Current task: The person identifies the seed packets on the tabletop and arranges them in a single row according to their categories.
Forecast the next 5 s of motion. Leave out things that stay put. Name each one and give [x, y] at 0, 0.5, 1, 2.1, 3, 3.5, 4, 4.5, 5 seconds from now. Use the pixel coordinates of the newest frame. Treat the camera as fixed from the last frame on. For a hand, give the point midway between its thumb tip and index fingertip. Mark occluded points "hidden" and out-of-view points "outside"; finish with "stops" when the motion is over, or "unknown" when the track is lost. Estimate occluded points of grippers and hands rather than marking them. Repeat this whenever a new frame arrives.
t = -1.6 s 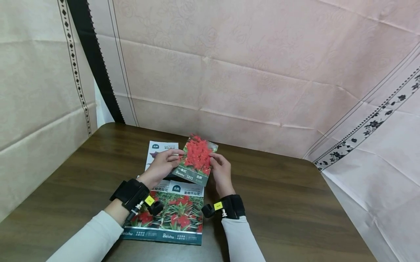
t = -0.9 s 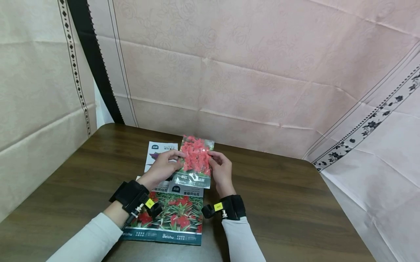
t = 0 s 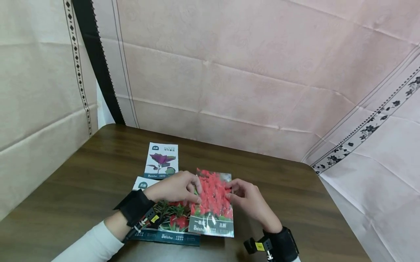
red salvia seed packet: [212, 202] [213, 219] [214, 217] [212, 218] [212, 218] [208, 220] stops
left hand: [198, 198] [199, 215] [199, 214] [198, 216] [201, 209] [186, 170] [170, 148] [165, 148] [157, 149]
right hand: [224, 191] [225, 206] [224, 205] [221, 210] [220, 200] [218, 176] [193, 147] [180, 156] unknown

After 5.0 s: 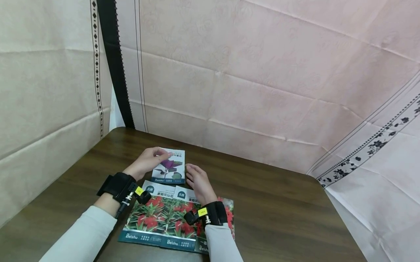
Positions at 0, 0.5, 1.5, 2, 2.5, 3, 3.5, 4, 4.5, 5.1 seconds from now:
white seed packet with purple flower: [169, 166] [169, 165] [174, 160] [187, 165] [201, 166] [216, 178] [222, 189] [231, 199] [236, 216] [243, 227]
left hand: [167, 153] [162, 152] [163, 157] [175, 158] [189, 162] [202, 174] [212, 182] [217, 190] [221, 211] [226, 229]

